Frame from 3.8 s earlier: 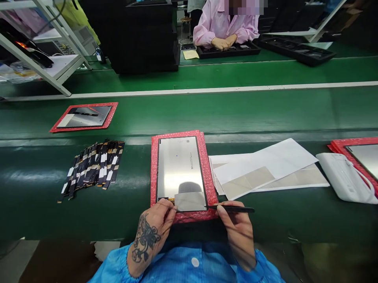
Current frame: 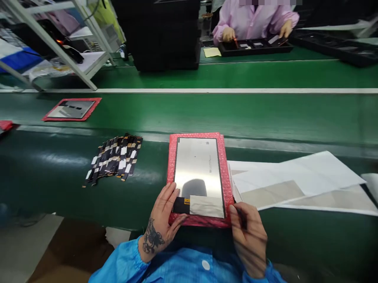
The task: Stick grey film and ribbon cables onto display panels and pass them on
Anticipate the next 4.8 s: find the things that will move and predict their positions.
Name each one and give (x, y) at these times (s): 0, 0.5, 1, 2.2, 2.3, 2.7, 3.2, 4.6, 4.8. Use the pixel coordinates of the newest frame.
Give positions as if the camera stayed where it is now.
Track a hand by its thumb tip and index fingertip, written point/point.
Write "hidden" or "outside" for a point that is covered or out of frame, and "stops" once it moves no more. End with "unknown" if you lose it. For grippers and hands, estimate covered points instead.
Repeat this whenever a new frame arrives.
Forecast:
black tweezers: (243, 217) (245, 218) (248, 219) (239, 221) (251, 218) (214, 205) (204, 192) hidden hidden
black ribbon cable: hidden hidden hidden hidden (105, 147) (164, 182) (195, 186) (194, 172) (194, 173)
left hand: (181, 212)/(178, 189) (113, 170)/(115, 170) (128, 165)/(128, 166) (116, 152)/(115, 151) (107, 150)/(105, 151) (166, 180)/(161, 185) (183, 192)/(189, 186) (177, 210)/(184, 207) (178, 210)/(184, 208)

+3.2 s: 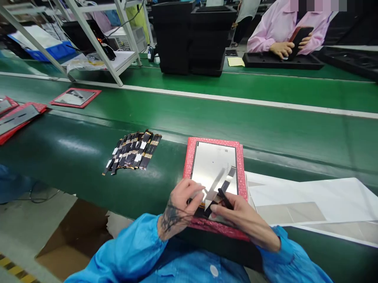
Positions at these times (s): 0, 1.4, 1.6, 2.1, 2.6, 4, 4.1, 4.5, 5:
black tweezers: (224, 199) hidden hidden hidden (207, 190) hidden hidden hidden (310, 222)
display panel on red bubble wrap: (214, 181) (214, 181) (214, 181) (214, 181) (214, 181) (208, 172) (204, 155) (189, 110) (215, 105)
grey film piece: (219, 212) (219, 212) (219, 212) (219, 212) (219, 212) (196, 197) (181, 173) (170, 109) (196, 104)
black ribbon cable: (221, 191) (213, 178) (212, 178) (211, 179) (211, 178) (200, 165) (195, 149) (188, 104) (214, 101)
left hand: (203, 195)/(208, 191) (193, 212)/(199, 210) (192, 212)/(199, 211) (192, 213)/(199, 211) (196, 216)/(203, 206) (185, 169)/(177, 161) (182, 147)/(172, 144) (182, 87)/(179, 90) (233, 118)/(229, 120)

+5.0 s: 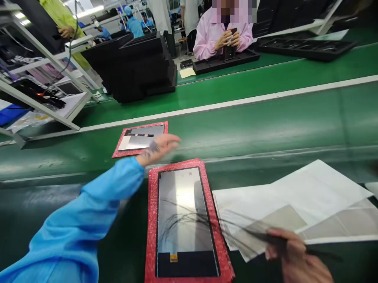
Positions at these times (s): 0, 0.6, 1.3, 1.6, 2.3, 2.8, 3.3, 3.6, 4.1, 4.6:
black tweezers: (283, 244) (363, 243) (354, 236) (371, 245) outside outside (251, 274) stops
grey film piece: (282, 222) (282, 222) (290, 223) (289, 225) (234, 279) outside (193, 260) (196, 259) stops
left hand: (179, 142)/(181, 141) (234, 207)/(261, 204) (272, 233)/(298, 207) (296, 208)/(297, 206) (203, 231)/(191, 240) (168, 282)/(164, 276) (174, 262)/(168, 273) (178, 261)/(172, 276) (178, 261)/(173, 277) (178, 262)/(175, 276)
right hand: (279, 233)/(263, 232) (339, 233)/(344, 233) (332, 226)/(329, 225) (342, 237)/(335, 233) outside/(292, 279) outside (230, 266)/(237, 260) (234, 271)/(240, 268) (232, 268)/(237, 266) (232, 268)/(237, 266)

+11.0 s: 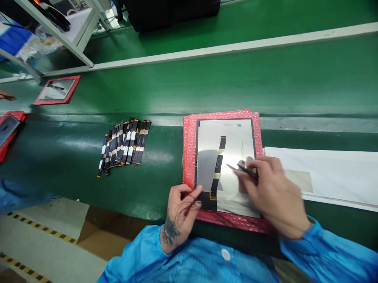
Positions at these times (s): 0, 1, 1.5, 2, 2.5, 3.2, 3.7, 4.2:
black tweezers: (245, 170) (283, 218) (321, 215) (359, 211) outside outside outside outside
display panel on red bubble wrap: (226, 167) (207, 148) (161, 79) (181, 63) stops
grey film piece: (237, 203) (180, 180) (133, 76) (153, 72) stops
black ribbon cable: (218, 167) (190, 142) (154, 71) (178, 58) stops
left hand: (195, 200)/(200, 186) (169, 143)/(160, 136) (135, 41)/(132, 53) (212, 92)/(213, 91) (284, 194)/(327, 178) (287, 197)/(326, 178) (284, 195)/(319, 175) (290, 197)/(319, 175)
right hand: (243, 171)/(246, 170) (260, 209)/(254, 211) unknown

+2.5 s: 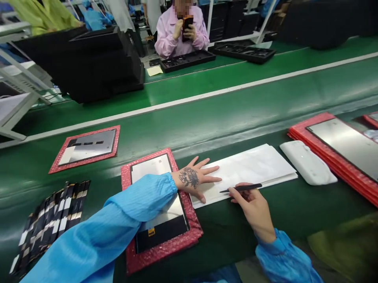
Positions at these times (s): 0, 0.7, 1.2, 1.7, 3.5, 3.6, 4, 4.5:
black tweezers: (242, 188) (242, 189) (242, 189) (240, 187) hidden hidden (206, 240) (212, 225)
grey film piece: (207, 193) (209, 192) (209, 191) (208, 191) hidden hidden (165, 244) (170, 230)
left hand: (205, 204)/(222, 180) (206, 206)/(222, 180) (205, 205)/(221, 179) (208, 204)/(221, 179) outside (129, 258)/(139, 265) (152, 237)/(152, 247) (153, 234)/(148, 246)

